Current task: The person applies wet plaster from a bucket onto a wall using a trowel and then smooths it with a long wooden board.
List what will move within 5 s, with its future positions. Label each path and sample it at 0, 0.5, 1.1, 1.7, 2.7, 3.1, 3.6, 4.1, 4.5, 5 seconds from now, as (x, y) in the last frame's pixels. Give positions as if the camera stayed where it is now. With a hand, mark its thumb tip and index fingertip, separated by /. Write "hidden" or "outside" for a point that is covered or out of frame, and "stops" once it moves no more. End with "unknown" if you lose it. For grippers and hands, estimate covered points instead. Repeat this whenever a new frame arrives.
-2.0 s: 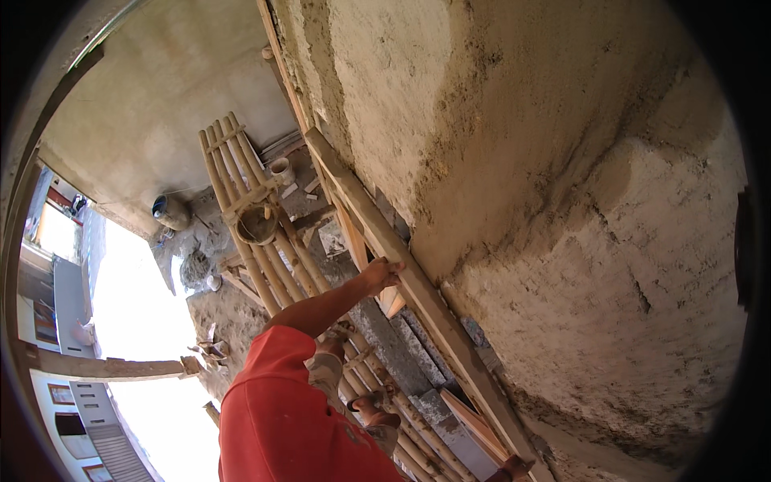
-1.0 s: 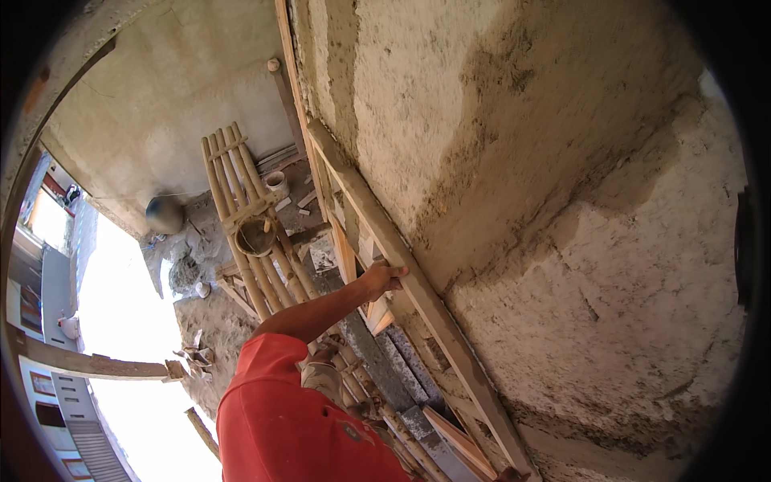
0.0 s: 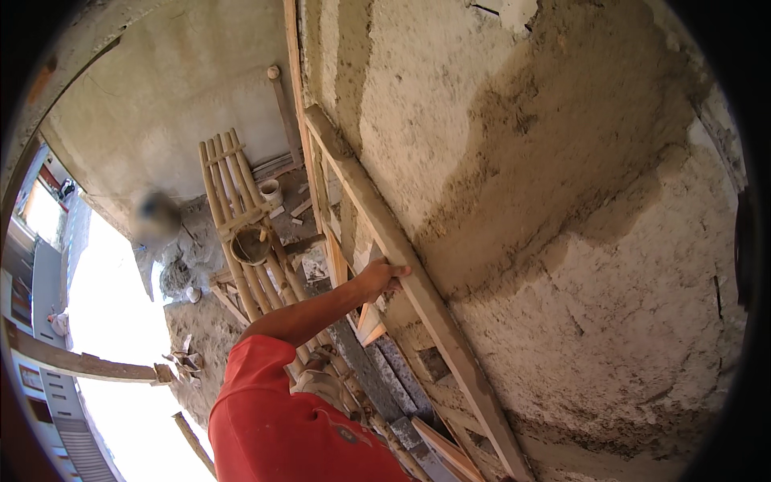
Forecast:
long wooden board: (425, 298) (430, 289) (434, 285) (441, 276) (458, 247) (466, 241) (479, 221) (509, 201) (454, 253) (359, 332)
left hand: (408, 267)/(407, 265) (415, 258)/(413, 257) (418, 253)/(416, 250) (423, 244)/(422, 245) (439, 210)/(441, 212) (444, 204)/(445, 205) (459, 184)/(458, 188) (486, 150)/(480, 157) (420, 221)/(410, 198) (336, 296)/(335, 288)
right hand: (529, 476)/(525, 474) (531, 476)/(528, 472) (532, 480)/(526, 477) (536, 479)/(529, 477) (539, 475)/(532, 473) (539, 472)/(531, 470) (536, 470)/(529, 467) (535, 469)/(528, 466) (520, 471)/(513, 469) outside

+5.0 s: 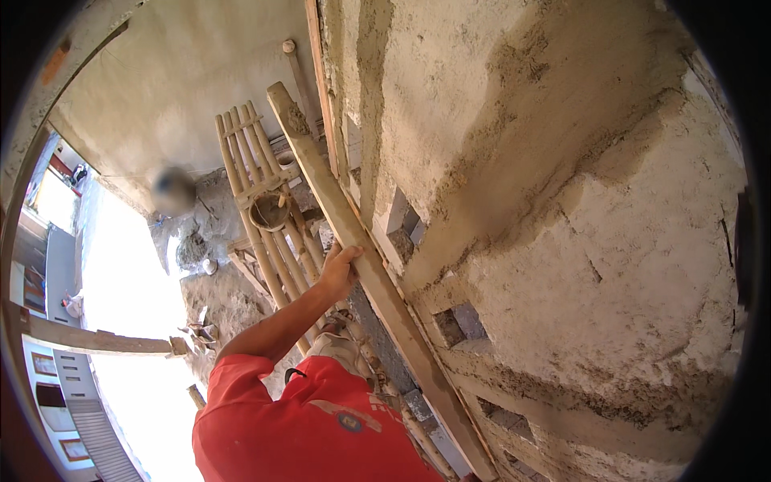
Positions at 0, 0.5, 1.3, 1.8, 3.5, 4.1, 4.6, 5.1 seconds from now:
long wooden board: (379, 289) (345, 291) (308, 288) (297, 282) (345, 339) (356, 342) (359, 351) (338, 321)
left hand: (359, 249)/(358, 241) (327, 254)/(327, 253) (287, 245)/(286, 251) (282, 240)/(269, 245) (280, 222)/(282, 211) (289, 209)/(293, 199) (292, 214)/(294, 215) (279, 204)/(281, 205)
right hand: (501, 460)/(494, 459) (475, 471)/(471, 473) (429, 453)/(442, 457) (406, 424)/(421, 425) (428, 436)/(427, 431) (418, 418)/(414, 414) (423, 426)/(420, 423) (408, 394)/(403, 393)

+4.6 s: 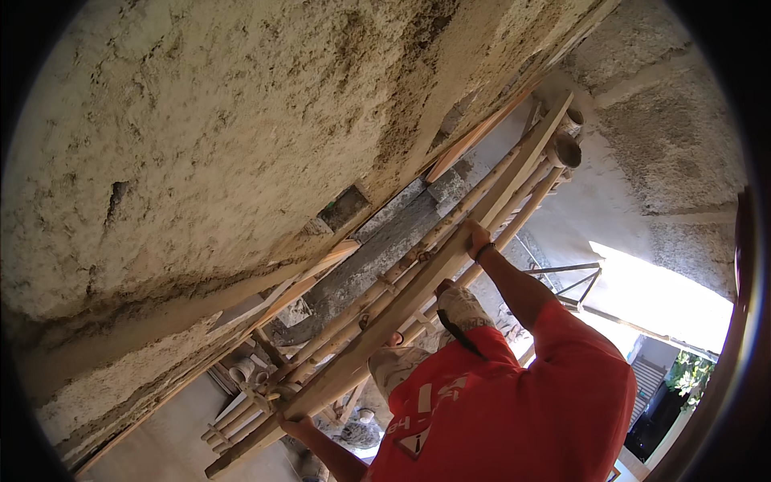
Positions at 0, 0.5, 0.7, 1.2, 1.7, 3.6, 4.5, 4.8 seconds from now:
long wooden board: (392, 318) (367, 343) (353, 349) (306, 357) (277, 346) (333, 297) (347, 282) (343, 277)
left hand: (277, 413)/(277, 407) (273, 432)/(274, 426) (269, 430)/(270, 425) (265, 400)/(263, 397) (267, 379)/(265, 381) (347, 282)/(332, 285) (350, 302)/(332, 304) (349, 297)/(333, 298)
right hand: (467, 219)/(464, 222) (432, 235)/(432, 239) (418, 240)/(417, 243) (384, 236)/(383, 239) (368, 261)/(364, 253) (325, 290)/(325, 270) (351, 280)/(347, 270) (344, 283)/(338, 270)

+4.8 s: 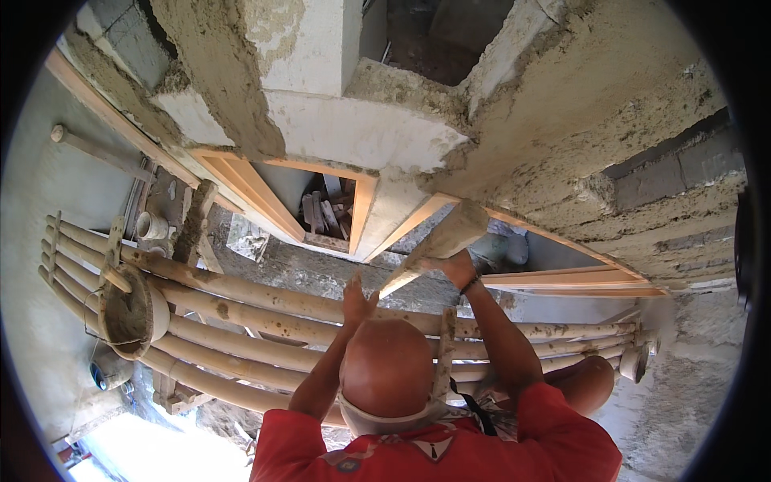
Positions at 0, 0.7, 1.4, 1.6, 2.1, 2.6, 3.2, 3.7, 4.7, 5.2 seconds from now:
long wooden board: (422, 260) (395, 246) (401, 224) (369, 248) stops
left hand: (377, 294)/(358, 269) (360, 301)/(344, 281) (358, 297)/(345, 281) (347, 298)/(340, 285) (362, 295)/(361, 282) (297, 296)/(290, 282) (724, 352)/(726, 326) unknown
right hand: (422, 269)/(430, 244) (393, 247)/(396, 227) (407, 236)/(422, 218) (451, 297)/(455, 292) (537, 336)/(536, 325) (552, 331)/(552, 322) (537, 453)/(533, 448) (589, 449)/(585, 444) (634, 450)/(629, 447) (717, 294)/(707, 299)

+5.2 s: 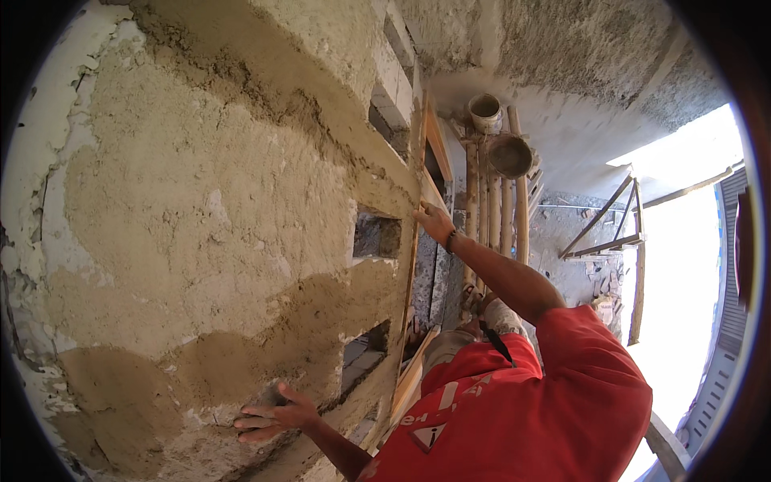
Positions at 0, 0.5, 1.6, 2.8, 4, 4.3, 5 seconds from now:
pale bucket of wet plaster with a handle: (484, 113) (484, 113) (484, 113) (484, 113) (481, 110) (466, 95) (450, 134)
left hand: (279, 385)/(241, 408) (278, 397)/(244, 416) (281, 404)/(247, 422) (473, 300)/(468, 307) (469, 219)/(461, 225) (458, 300)/(451, 310) (497, 276)/(499, 286)
right hand: (413, 212)/(422, 202) (373, 147)/(381, 149) (541, 178)/(545, 183) (504, 139)/(505, 144) (484, 106)/(485, 104) (472, 87)/(474, 90) (451, 117)/(450, 114)

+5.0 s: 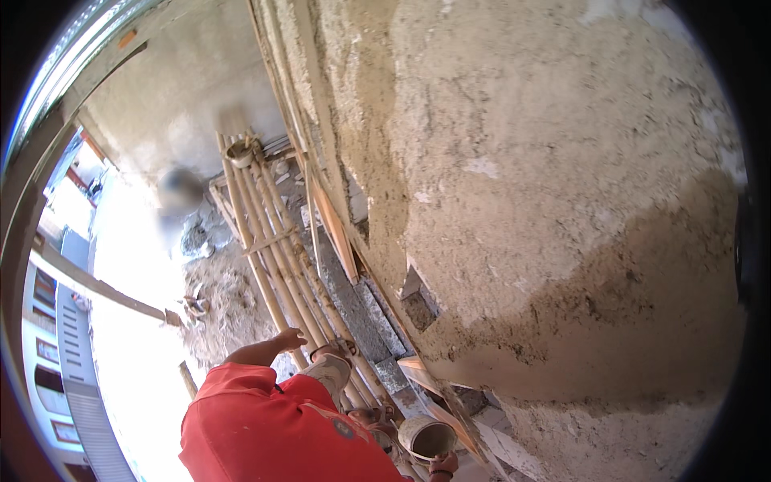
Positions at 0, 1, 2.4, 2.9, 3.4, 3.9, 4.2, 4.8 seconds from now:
pale bucket of wet plaster with a handle: (428, 439) (367, 350) (267, 185) (250, 143) (246, 125) (245, 118) (245, 124) (228, 115)
left hand: (307, 343)/(302, 337) (246, 336)/(244, 336) (199, 306)/(200, 313) (196, 253)/(197, 259) (180, 204)/(182, 208) (205, 162)/(205, 165) (239, 148)/(241, 148) (224, 127)/(224, 133)
right hand: (438, 454)/(442, 456) (393, 362)/(391, 365) (286, 181)/(287, 184) (265, 141)/(265, 144) (255, 125)/(256, 128) (248, 121)/(251, 124) (240, 115)/(242, 118) (228, 115)/(230, 117)

